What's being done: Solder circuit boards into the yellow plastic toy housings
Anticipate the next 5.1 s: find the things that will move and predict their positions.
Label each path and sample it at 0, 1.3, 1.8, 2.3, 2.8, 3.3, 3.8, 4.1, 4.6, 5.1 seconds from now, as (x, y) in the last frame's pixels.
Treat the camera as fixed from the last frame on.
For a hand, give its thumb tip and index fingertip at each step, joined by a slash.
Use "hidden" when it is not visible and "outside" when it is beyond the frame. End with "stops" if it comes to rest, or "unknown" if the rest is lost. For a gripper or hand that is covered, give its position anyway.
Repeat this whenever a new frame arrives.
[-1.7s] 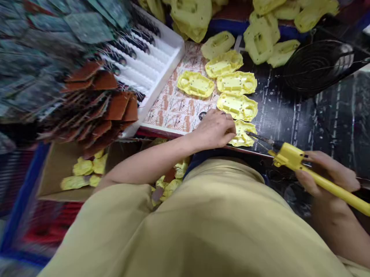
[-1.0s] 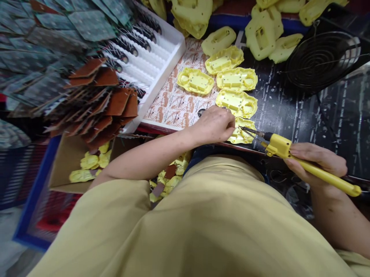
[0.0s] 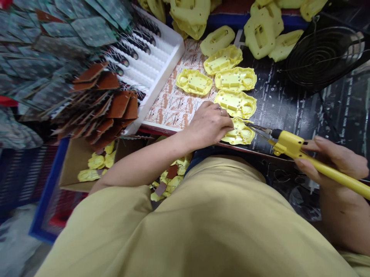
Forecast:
yellow soldering gun: (290, 145) (305, 130) (263, 91) (270, 87) (262, 89) (311, 109) (274, 140) (267, 139) (275, 136) (276, 136)
yellow plastic toy housing: (236, 104) (236, 104) (241, 106) (245, 108) (236, 108) (243, 112) stops
circuit board with wires: hidden hidden hidden hidden (175, 78) (190, 86) (202, 92) stops
left hand: (228, 126)/(229, 131) (229, 131)/(229, 135) (180, 95)/(185, 106) (111, 54)/(114, 56) (199, 44)/(192, 58) (230, 109)/(232, 112) stops
right hand: (289, 154)/(303, 139) (297, 148)/(320, 127) (246, 116)/(247, 109) (250, 113)/(254, 103) (243, 116)/(246, 108) (292, 137)/(323, 101) (268, 152)/(277, 152) (258, 152)/(269, 151) (269, 148)/(279, 141) (272, 149)/(284, 137)

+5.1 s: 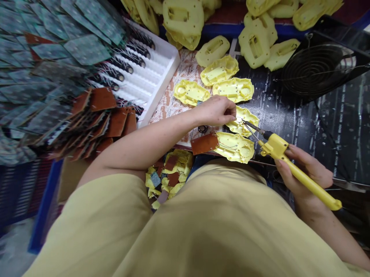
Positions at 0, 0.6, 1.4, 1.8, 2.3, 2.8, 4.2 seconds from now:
yellow soldering gun: (276, 146) (273, 151) (284, 146) (280, 145) (276, 143) (290, 141) (273, 115)
circuit board with wires: (200, 103) (200, 103) (200, 103) (204, 108) (209, 115) (214, 121) (215, 118)
left hand: (231, 120)/(231, 121) (231, 120)/(233, 121) (230, 119)/(233, 121) (232, 118)/(233, 119) (231, 119)/(234, 121) (231, 120)/(235, 120) (230, 94)/(236, 91)
right hand: (272, 159)/(284, 148) (269, 163)/(280, 170) (279, 160)/(285, 163) (277, 156)/(285, 156) (271, 153)/(281, 159) (277, 152)/(288, 157) (253, 133)/(255, 127)

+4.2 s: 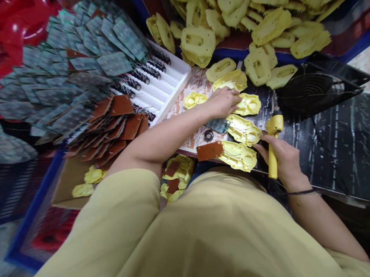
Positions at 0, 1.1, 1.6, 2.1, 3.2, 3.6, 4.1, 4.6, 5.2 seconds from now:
yellow soldering gun: (275, 127) (264, 95) (262, 95) hidden (278, 130) (286, 125) (279, 124) (281, 118) (285, 116)
yellow plastic toy housing: (244, 104) (243, 110) (241, 112) (247, 113) stops
left hand: (235, 106)/(240, 104) (127, 84)/(131, 85) (207, 78)/(204, 83) (236, 113)/(240, 115) stops
right hand: (256, 142)/(258, 136) (254, 116)/(252, 109) (247, 117)/(249, 111) unknown

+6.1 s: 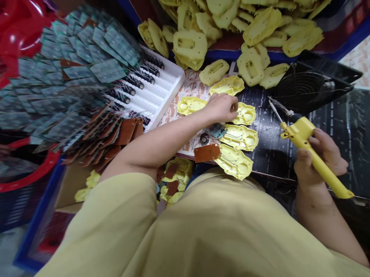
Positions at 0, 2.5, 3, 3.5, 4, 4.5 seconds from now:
yellow soldering gun: (301, 132) hidden hidden (314, 147) (348, 149) (266, 135)
yellow plastic toy housing: (234, 162) (126, 202) hidden hidden hidden hidden
yellow plastic toy housing: (227, 85) (227, 85) (227, 85) (227, 85) (238, 91) (246, 146)
left hand: (231, 114)/(235, 109) (145, 204)/(129, 198) (153, 196)/(146, 194) (154, 192)/(156, 189) (233, 90)/(233, 75) (216, 79)/(213, 69)

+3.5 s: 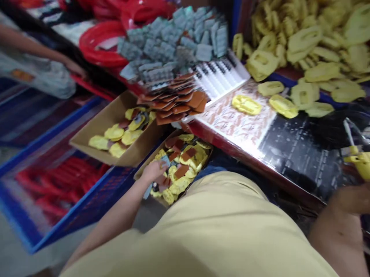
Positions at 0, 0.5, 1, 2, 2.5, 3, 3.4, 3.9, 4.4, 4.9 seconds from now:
yellow soldering gun: (361, 163) outside (303, 149) (306, 152) (339, 160) (325, 157) (314, 154) (302, 146) (328, 146) (326, 145)
yellow plastic toy housing: (283, 106) (285, 109) (287, 149) (297, 151) (319, 159) (309, 158) (302, 158) (290, 152) (295, 151) (299, 151)
yellow plastic toy housing: (247, 105) (247, 105) (247, 105) (247, 105) (238, 101) (248, 119) (266, 128) (277, 119) (276, 115) (276, 115)
yellow plastic toy housing: (271, 88) (271, 88) (275, 87) (284, 137) (295, 131) stops
left hand: (167, 165)/(167, 165) (280, 107)/(282, 97) (268, 95)/(266, 87) (251, 135)/(262, 149) (254, 119)/(264, 110) (239, 117)/(247, 120) (257, 137)/(264, 130) (266, 135)/(276, 132) (214, 81)/(212, 82) (199, 59)/(193, 63)
right hand: (364, 159)/outside (353, 178)/outside (279, 163)/(288, 156) (278, 164)/(286, 156) (294, 168)/(308, 160) unknown

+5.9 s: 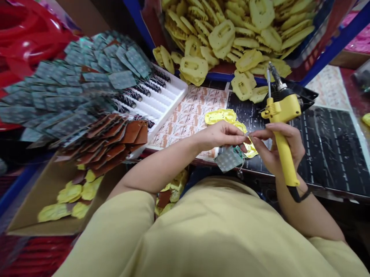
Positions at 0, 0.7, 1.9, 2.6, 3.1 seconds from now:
yellow soldering gun: (281, 111) (263, 129) (289, 174) (273, 172) (279, 169)
yellow plastic toy housing: (249, 148) (246, 148) (242, 151) stops
circuit board with wires: (228, 158) hidden (204, 144) hidden hidden
left hand: (257, 147)/(245, 147) (229, 142)/(234, 145) (232, 151)/(232, 154) stops
right hand: (249, 139)/(263, 128) (246, 157)/(249, 141) (285, 183)/(295, 176) (273, 181)/(278, 184) (285, 179)/(286, 176)

